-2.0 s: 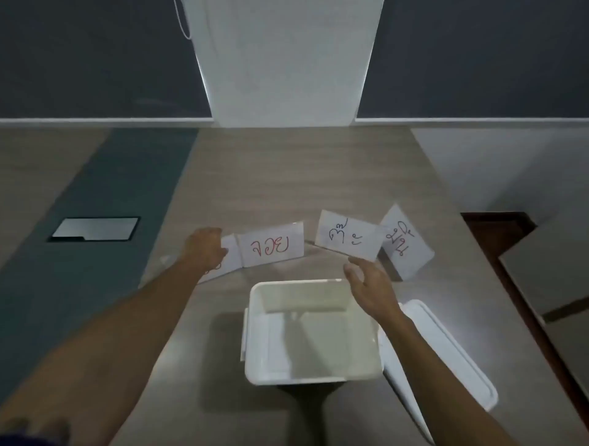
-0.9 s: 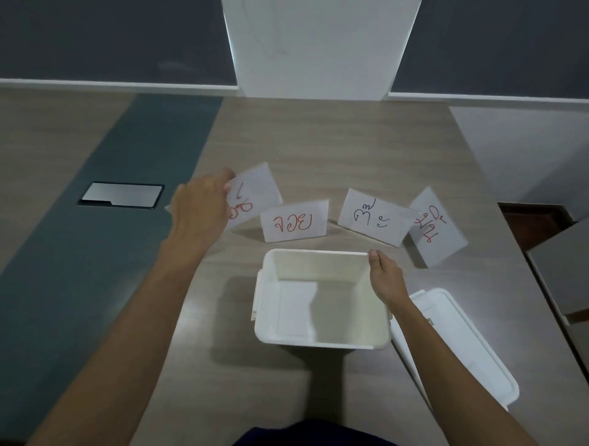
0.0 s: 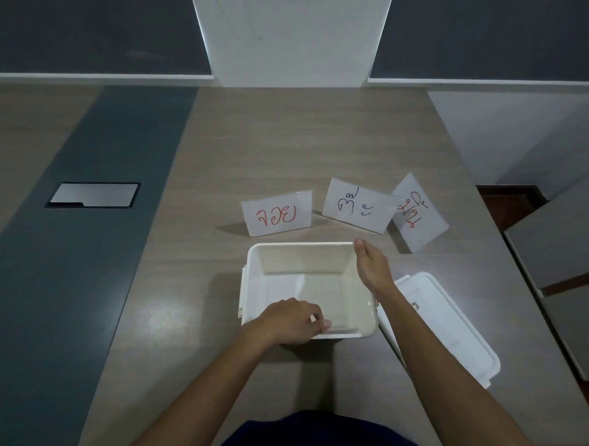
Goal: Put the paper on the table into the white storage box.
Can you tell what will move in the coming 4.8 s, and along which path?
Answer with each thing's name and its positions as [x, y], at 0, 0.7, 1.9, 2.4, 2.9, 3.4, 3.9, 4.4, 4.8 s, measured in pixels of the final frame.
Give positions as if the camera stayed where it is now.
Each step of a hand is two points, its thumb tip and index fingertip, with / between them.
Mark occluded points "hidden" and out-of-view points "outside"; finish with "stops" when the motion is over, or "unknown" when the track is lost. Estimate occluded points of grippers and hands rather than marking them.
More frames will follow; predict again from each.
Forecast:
white name card with red writing: [308, 329] [272, 360] hidden hidden hidden hidden hidden hidden hidden
white name card with red writing จอย: [277, 214] [231, 229] [306, 338] [338, 364] [338, 364] [338, 364] [338, 364] hidden hidden
white name card with dark blue writing: [359, 206] [359, 206] [359, 206] [359, 206] [359, 206] [388, 244] [356, 267] [329, 346] [309, 326]
left hand: [329, 322]/[321, 325] [234, 214]/[225, 193] [279, 317]/[297, 309] [304, 285]/[307, 281] [257, 276]/[261, 253] [276, 284]/[281, 261] [280, 280]/[285, 260] [280, 274]/[288, 254] [253, 262]/[259, 243]
right hand: [359, 240]/[360, 259] [320, 248]/[322, 269] [355, 259]/[354, 278] [380, 254]/[376, 274] [367, 236]/[372, 225] [401, 231]/[395, 226] [387, 268]/[388, 259] [332, 333]/[328, 325] [367, 237]/[367, 227]

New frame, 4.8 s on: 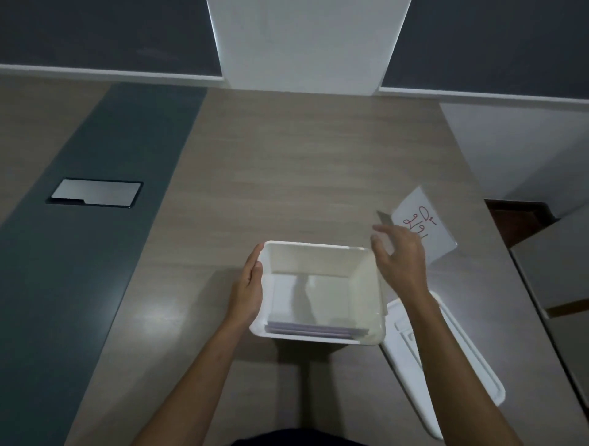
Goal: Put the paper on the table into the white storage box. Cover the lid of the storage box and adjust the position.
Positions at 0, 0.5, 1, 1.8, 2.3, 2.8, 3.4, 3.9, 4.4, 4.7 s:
white name card with red writing มิ้น: [424, 225] [414, 226] [338, 192] [326, 317] [276, 313] hidden hidden hidden hidden hidden
white storage box lid: [441, 363] [441, 363] [441, 363] [441, 363] [441, 363] [323, 295] [313, 291] [441, 268] [506, 349] [489, 394]
left hand: [258, 263]/[263, 243] [252, 270]/[257, 249] [245, 270]/[250, 248] [268, 261]/[274, 241] [245, 244]/[233, 230] [298, 244]/[283, 235] [281, 258]/[270, 260] [395, 215]/[390, 211] [471, 305]/[447, 285] [452, 357]/[425, 329]
right hand: [374, 238]/[375, 228] [427, 230]/[429, 217] [372, 203]/[372, 187] [335, 298]/[331, 294] [347, 255]/[344, 248] [358, 286]/[375, 278] [352, 296]/[368, 292] [486, 299]/[508, 299] [578, 392]/outside [550, 423]/[582, 440]

